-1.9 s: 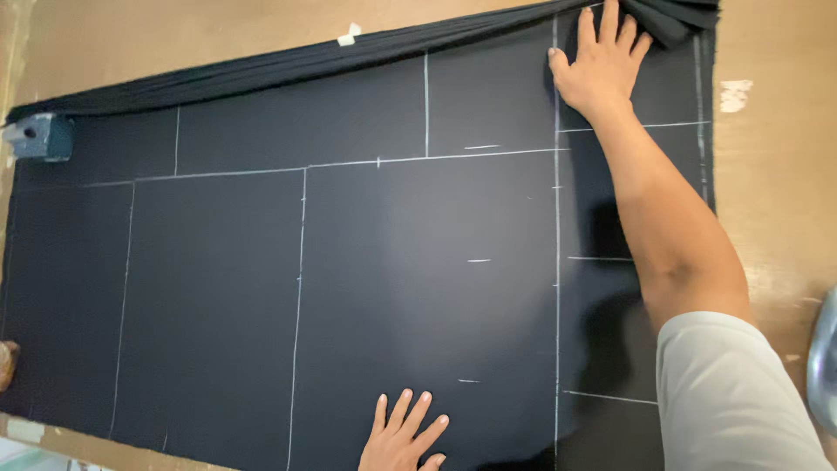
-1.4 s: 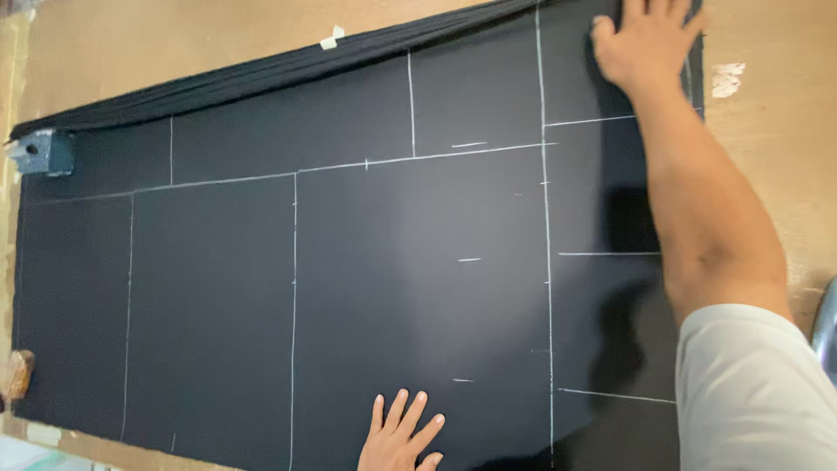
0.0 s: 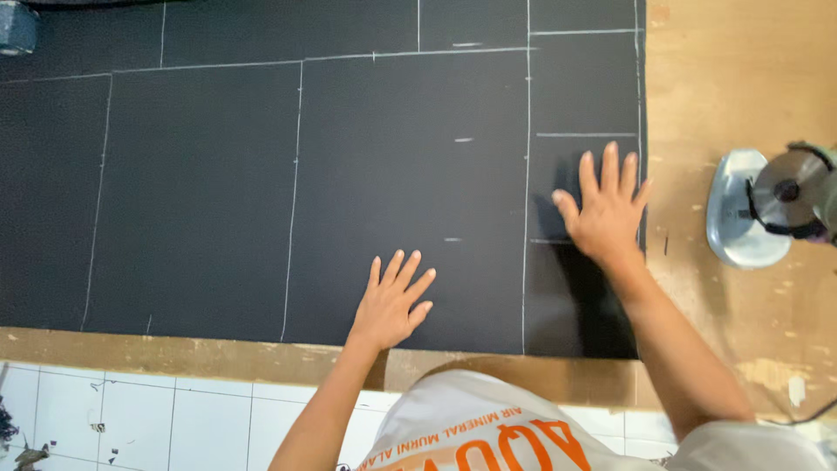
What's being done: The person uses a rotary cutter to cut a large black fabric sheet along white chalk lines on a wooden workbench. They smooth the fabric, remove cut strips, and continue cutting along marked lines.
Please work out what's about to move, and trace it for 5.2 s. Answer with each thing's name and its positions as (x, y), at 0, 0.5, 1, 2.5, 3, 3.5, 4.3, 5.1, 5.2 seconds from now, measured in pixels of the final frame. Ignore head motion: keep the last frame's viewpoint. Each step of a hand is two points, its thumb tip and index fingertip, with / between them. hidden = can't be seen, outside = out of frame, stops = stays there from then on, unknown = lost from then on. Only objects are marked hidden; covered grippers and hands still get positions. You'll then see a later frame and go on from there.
black fabric stack with chalk lines: (333, 164) (333, 164) (321, 201) (334, 167) (334, 167) (334, 167) (360, 144) (369, 147) (370, 147)
left hand: (428, 305)/(430, 272) (430, 310)/(433, 275) (445, 322)/(442, 284) (468, 227)/(456, 196) (470, 152)/(458, 122) (471, 150)/(462, 120) (466, 4)/outside outside outside
right hand: (563, 198)/(594, 161) (613, 310)/(636, 290) (625, 331)/(642, 310) (614, 294)/(626, 266) (584, 199)/(589, 178) (563, 35)/(564, 23) outside outside outside

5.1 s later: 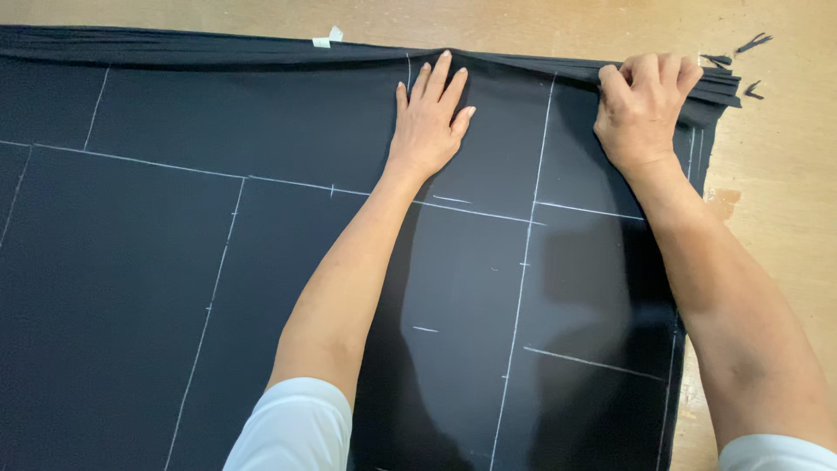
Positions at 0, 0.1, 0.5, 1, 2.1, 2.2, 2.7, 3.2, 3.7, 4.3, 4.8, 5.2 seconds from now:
black fabric stack with chalk lines: (333, 262) (334, 261) (336, 247) (341, 236) (333, 256) (334, 254) (352, 237) (347, 241) (346, 247) stops
left hand: (471, 109)/(463, 67) (466, 109)/(456, 75) (462, 107)/(455, 74) (456, 102)/(458, 80) (454, 113)/(474, 83) (455, 107)/(475, 76) (464, 87)/(473, 76) (483, 66)/(474, 61) (485, 68)/(479, 62) (488, 63)/(484, 58) stops
right hand: (620, 94)/(610, 89) (617, 96)/(608, 89) (585, 113)/(580, 98) (599, 110)/(597, 95) (602, 99)/(601, 96) (604, 91)/(601, 93) (608, 94)/(609, 88) (648, 92)/(660, 87) (672, 105)/(682, 96) (671, 106)/(683, 98) (685, 93)/(705, 64) (498, 171)/(497, 128)

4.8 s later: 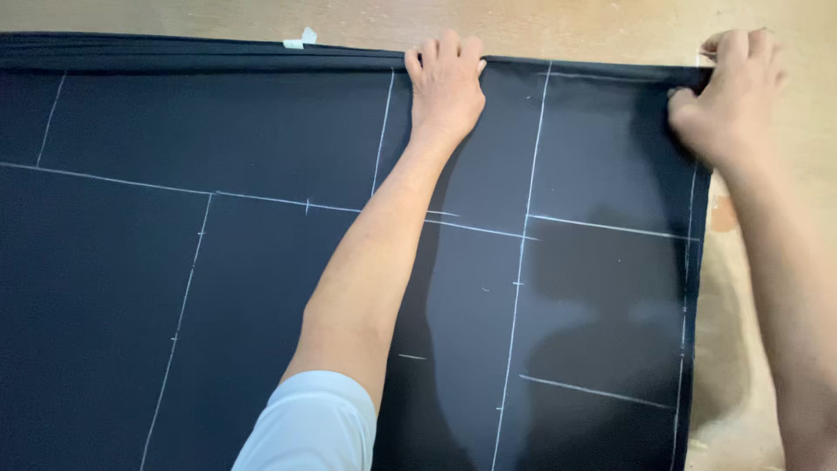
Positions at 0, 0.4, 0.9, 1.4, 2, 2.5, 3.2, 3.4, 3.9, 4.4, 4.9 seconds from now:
black fabric stack with chalk lines: (333, 262) (331, 264) (333, 261) (331, 260) (334, 261) (333, 262) (322, 290) stops
left hand: (479, 65)/(475, 55) (482, 65)/(473, 55) (479, 72)/(495, 37) (591, 126)/(588, 82) (598, 135)/(593, 86) (598, 137)/(594, 88) (601, 142)/(596, 92) (606, 141)/(602, 90) (618, 183)/(619, 130) outside outside
right hand: (688, 92)/(711, 59) (490, 180)/(489, 132) (557, 113)/(578, 64) (596, 105)/(606, 62) (664, 94)/(675, 57) (734, 112)/(774, 67) outside outside outside outside outside

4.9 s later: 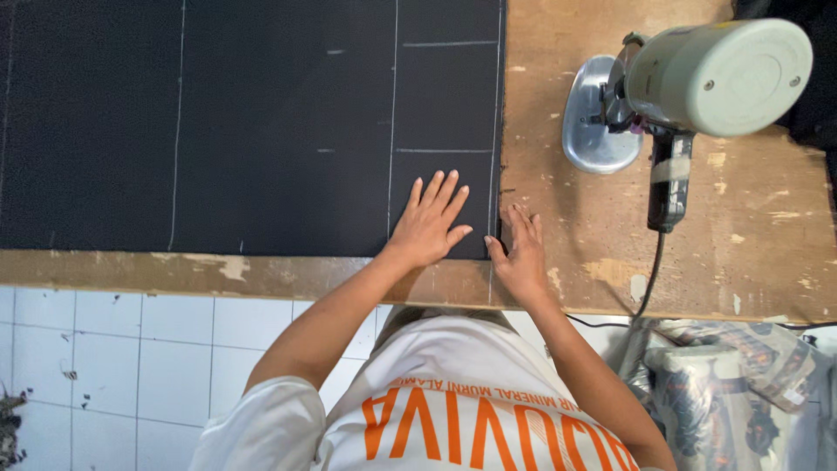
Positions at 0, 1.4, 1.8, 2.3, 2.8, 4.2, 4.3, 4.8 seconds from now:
black fabric stack with chalk lines: (249, 118) (260, 189) (269, 200) (278, 185) (260, 160) (293, 101) stops
electric rotary fabric cutter: (683, 94) (676, 165) (681, 259) (633, 339) (617, 377) (625, 354) (628, 345) (681, 304)
left hand: (469, 230)/(463, 187) (468, 268)/(460, 259) (471, 259)/(476, 242) (468, 246)/(486, 220) (490, 262)/(503, 252) (508, 246)/(533, 244) (511, 242)/(536, 241) (533, 223)/(561, 219)
right hand: (487, 238)/(509, 207) (646, 245)/(667, 217) (641, 318)/(658, 305) (613, 401)/(623, 399) (586, 431)/(593, 429) (574, 402)/(572, 423) (575, 389)/(575, 415) (615, 355)/(617, 371)

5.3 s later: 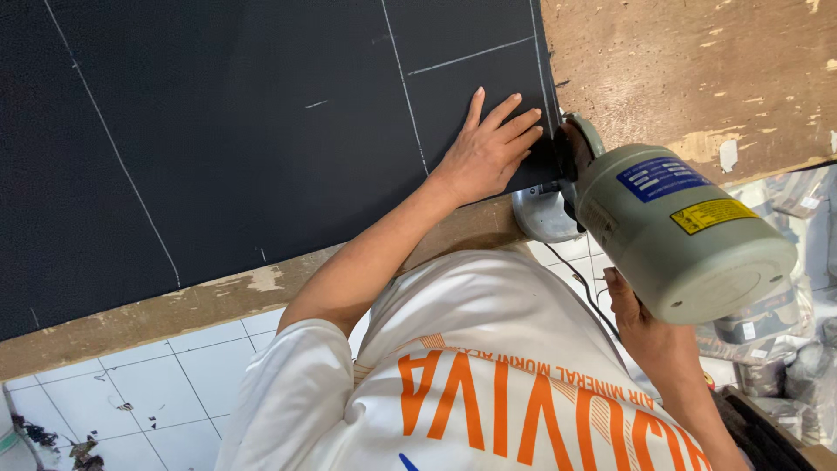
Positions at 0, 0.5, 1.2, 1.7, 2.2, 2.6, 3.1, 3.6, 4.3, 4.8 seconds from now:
electric rotary fabric cutter: (660, 225) (654, 221) (660, 220) (665, 211) (666, 204) (670, 191) (677, 183) (683, 161) (688, 133) (697, 136)
left hand: (524, 154)/(537, 132) (524, 175)/(539, 154) (532, 159)/(540, 135) (536, 170)/(547, 142) (531, 147)/(540, 120) (535, 163)/(543, 140) (531, 126)/(543, 101) (539, 136)/(551, 111) (544, 123)/(553, 93) (544, 90)/(552, 64)
right hand: (611, 273)/(616, 282) (605, 267)/(608, 280) (603, 265)/(606, 271) (606, 260)/(611, 263) (606, 254)/(611, 254) (607, 245)/(615, 239) (615, 241)/(622, 235) (622, 223)/(628, 218) (626, 202)/(637, 197) (630, 205)/(642, 203)

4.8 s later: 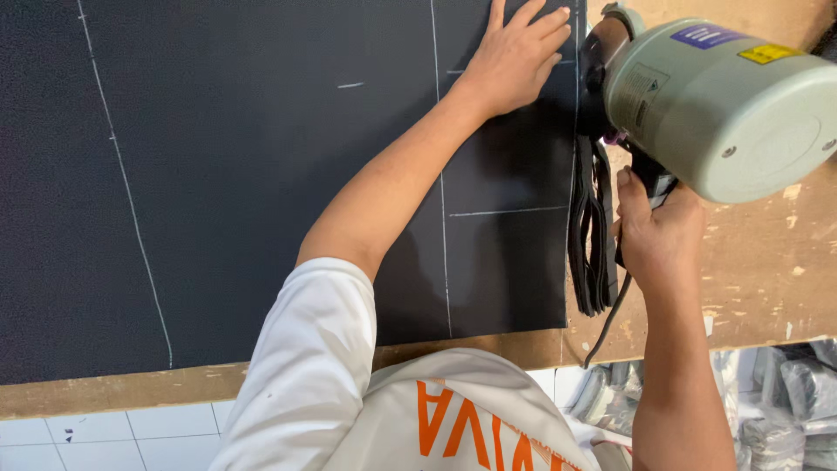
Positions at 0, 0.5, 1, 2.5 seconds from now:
electric rotary fabric cutter: (706, 105) (706, 109) (707, 103) (711, 59)
left hand: (552, 57)/(565, 30) (553, 86)/(566, 57) (554, 87)/(567, 59) (563, 52)/(574, 17)
right hand: (626, 173)/(637, 178) (628, 176)/(638, 178) (631, 173)/(644, 160) (635, 136)/(657, 118)

